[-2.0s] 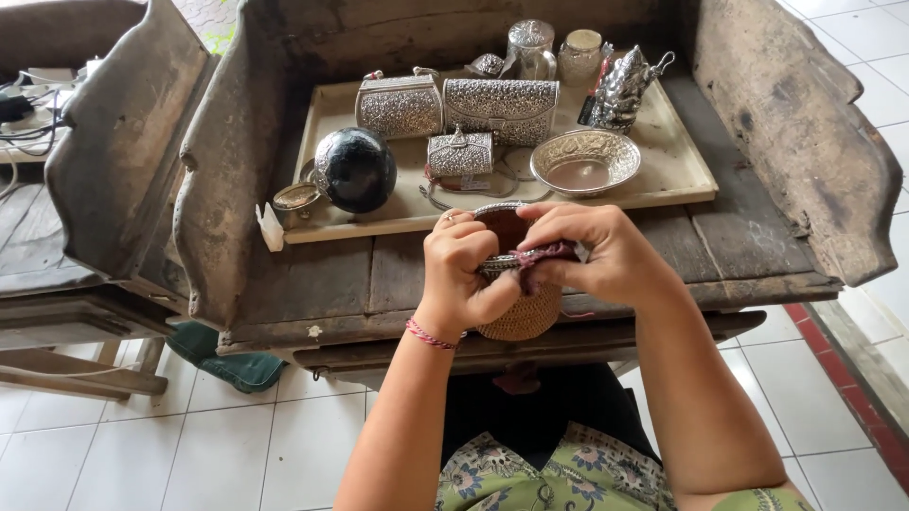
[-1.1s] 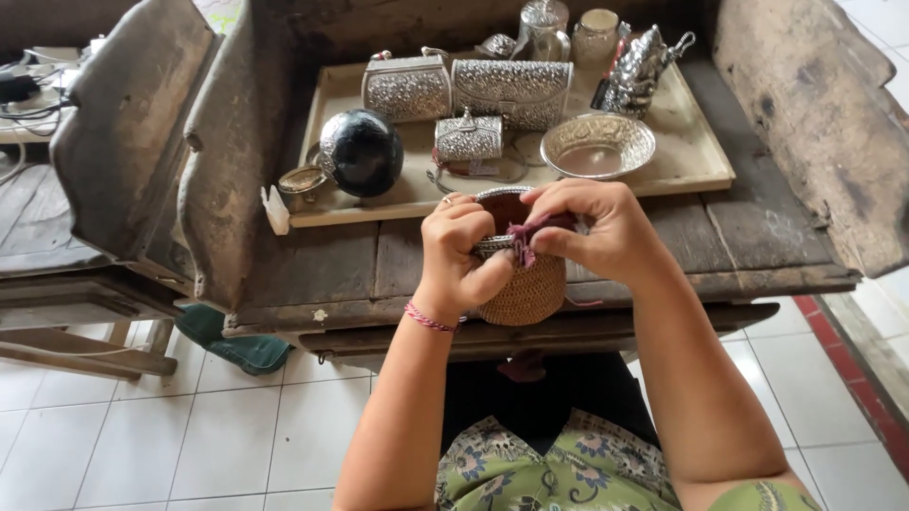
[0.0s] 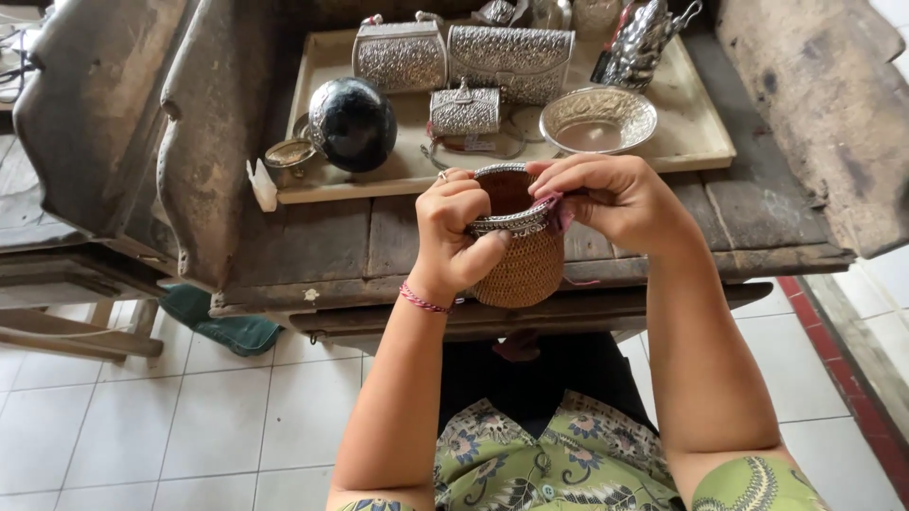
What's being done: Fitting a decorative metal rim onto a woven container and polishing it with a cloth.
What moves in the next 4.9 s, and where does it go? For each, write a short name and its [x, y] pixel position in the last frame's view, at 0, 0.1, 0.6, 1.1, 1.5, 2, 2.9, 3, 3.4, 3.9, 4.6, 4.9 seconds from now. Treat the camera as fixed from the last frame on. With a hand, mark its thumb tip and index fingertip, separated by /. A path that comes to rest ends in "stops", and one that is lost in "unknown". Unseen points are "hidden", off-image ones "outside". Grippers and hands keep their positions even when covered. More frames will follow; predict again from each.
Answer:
woven container with silver rim: [514, 240] [515, 241] [507, 245] [508, 244] [510, 247] [504, 247] [507, 251] [507, 249] [503, 250] [501, 249] [488, 250] [490, 253]
small purple polishing cloth: [554, 212] [557, 207] [557, 208] [522, 228] [551, 217] [554, 216] [558, 223] [557, 220] [554, 222] [556, 217] [532, 222] [538, 220]
left hand: [505, 234]/[475, 234] [505, 231]/[478, 232] [492, 236]/[465, 235] [500, 216]/[486, 237] [514, 205]/[490, 237] [496, 203]/[478, 235] [499, 210]/[476, 239] [503, 208]/[478, 238] [493, 209]/[474, 237] [489, 210]/[472, 237] [456, 209]/[451, 234] [519, 223]/[495, 237]
right hand: [547, 210]/[542, 198] [548, 212]/[538, 199] [545, 210]/[536, 203] [518, 231]/[519, 218] [548, 219]/[549, 206] [537, 217]/[537, 203] [551, 223]/[541, 213] [552, 214]/[542, 209] [547, 214]/[541, 212] [544, 214]/[540, 210] [527, 225]/[520, 206] [515, 232]/[521, 218]

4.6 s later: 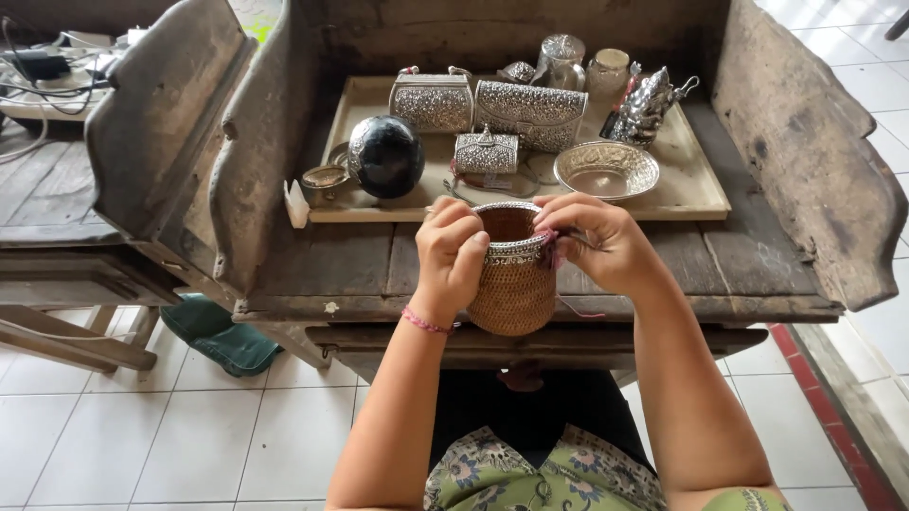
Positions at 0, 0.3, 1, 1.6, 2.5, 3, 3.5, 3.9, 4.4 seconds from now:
left hand: [484, 229]/[476, 253] [541, 245]/[517, 257] [541, 240]/[523, 251] [554, 250]/[525, 252] [517, 229]/[515, 235] [550, 239]/[527, 253] [545, 241]/[526, 258] [546, 240]/[522, 254] [547, 235]/[517, 254]

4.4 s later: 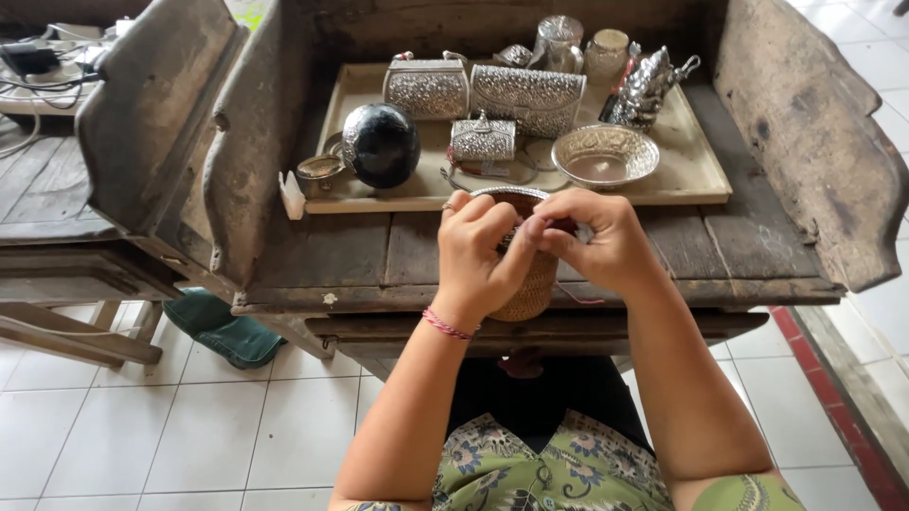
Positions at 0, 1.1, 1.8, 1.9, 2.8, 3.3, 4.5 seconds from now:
small purple polishing cloth: [557, 226] [541, 244] [563, 236] [554, 245] [555, 225] [549, 222] [549, 237]
left hand: [544, 222]/[514, 241] [530, 205]/[518, 253] [522, 211]/[506, 252] [527, 212]/[509, 254] [530, 216]/[499, 251] [521, 212]/[495, 251] [519, 220]/[488, 256]
right hand: [534, 240]/[534, 223] [534, 244]/[536, 230] [556, 235]/[551, 231] [546, 241]/[549, 234] [548, 244]/[551, 230] [547, 237]/[546, 226] [546, 241]/[550, 234]

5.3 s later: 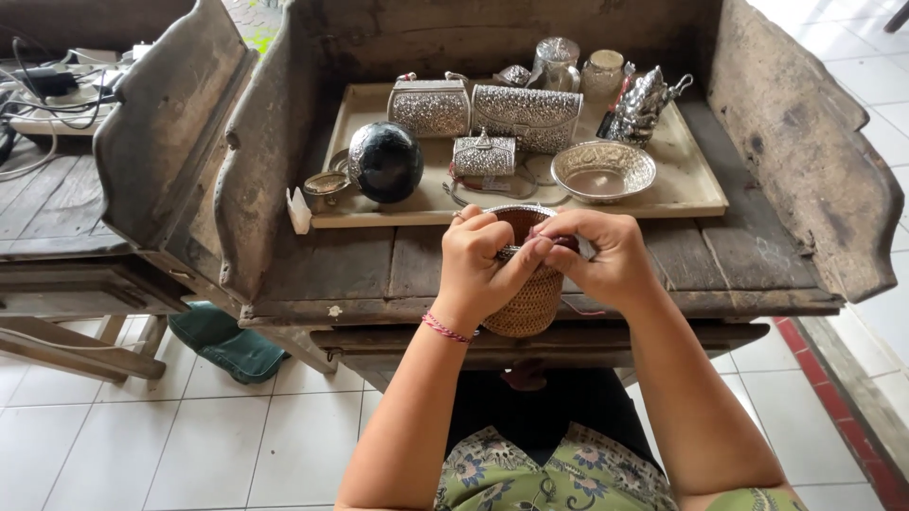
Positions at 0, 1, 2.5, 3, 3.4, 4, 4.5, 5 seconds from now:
small purple polishing cloth: [561, 244] [546, 235] [550, 243] [550, 230] [555, 236] [549, 233] [549, 235] [555, 250]
left hand: [545, 243]/[502, 259] [542, 245]/[500, 258] [522, 236]/[484, 259] [529, 242]/[490, 262] [520, 241]/[482, 261] [525, 242]/[482, 253] [526, 230]/[511, 246] [538, 228]/[520, 269]
right hand: [536, 254]/[540, 238] [538, 246]/[541, 234] [550, 242]/[544, 237] [560, 226]/[551, 239] [553, 244]/[544, 235] [550, 242]/[546, 240] [545, 234]/[541, 237] [540, 261]/[542, 254]

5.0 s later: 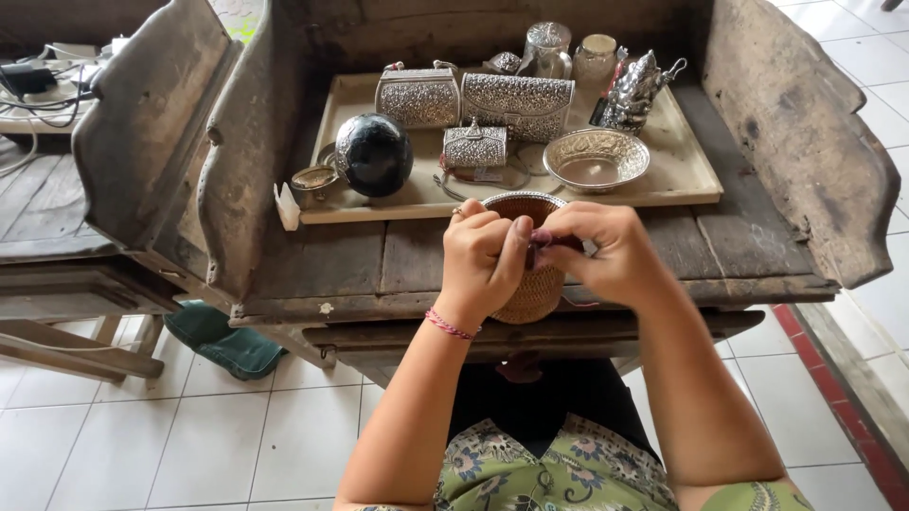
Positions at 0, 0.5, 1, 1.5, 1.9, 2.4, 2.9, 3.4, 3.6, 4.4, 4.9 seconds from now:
woven container with silver rim: [521, 261] [519, 262] [516, 266] [513, 265] [513, 269] [514, 264] [511, 259] [508, 260] [506, 262] [500, 260] [517, 257]
small purple polishing cloth: [545, 243] [541, 245] [537, 252] [526, 256] [537, 244] [548, 250] [563, 239] [549, 241] [546, 246] [545, 240] [554, 247]
left hand: [527, 221]/[510, 262] [514, 218]/[500, 259] [507, 233]/[492, 269] [511, 231]/[498, 269] [513, 240]/[495, 274] [507, 225]/[489, 259] [506, 221]/[489, 257] [497, 223]/[477, 256] [496, 222]/[478, 256] [486, 225]/[465, 255] [505, 220]/[503, 241]
right hand: [530, 254]/[532, 247] [526, 263]/[528, 246] [530, 253]/[536, 264] [525, 261]/[540, 270] [541, 258]/[529, 249] [541, 260]/[539, 245] [548, 258]/[542, 238] [549, 253]/[540, 238] [538, 259]/[543, 241] [540, 250]/[532, 240] [544, 255]/[549, 240]

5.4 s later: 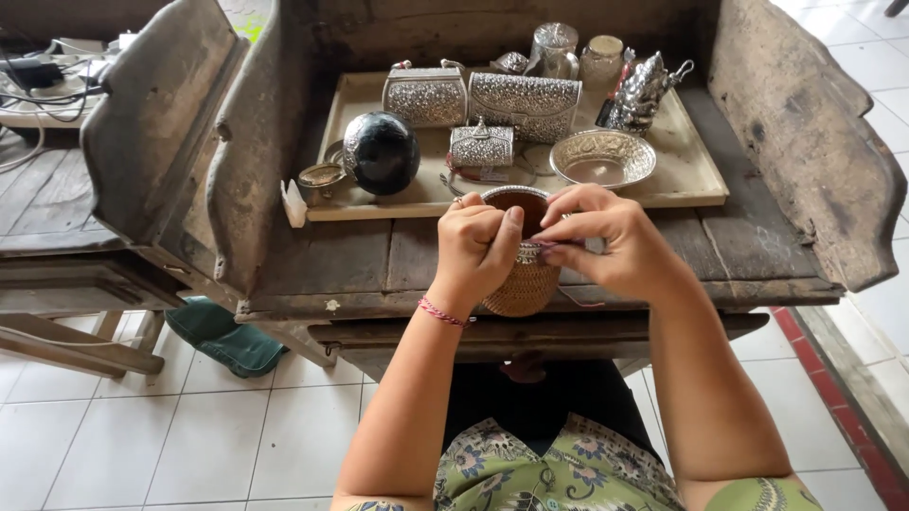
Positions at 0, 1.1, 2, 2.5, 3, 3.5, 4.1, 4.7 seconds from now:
small purple polishing cloth: [547, 248] [532, 249] [541, 257] [559, 252] [535, 249] [534, 248] [539, 262] [528, 261]
left hand: [517, 208]/[499, 253] [511, 224]/[488, 264] [511, 213]/[484, 254] [498, 206]/[487, 243] [522, 206]/[507, 254] [519, 211]/[497, 255] [524, 232]/[493, 271] [518, 238]/[489, 276]
right hand: [541, 254]/[544, 246] [534, 263]/[543, 264] [531, 273]/[547, 250] [545, 262]/[545, 244] [528, 258]/[541, 248] [526, 261]/[545, 253] [537, 278]/[535, 271] [526, 278]/[520, 272]

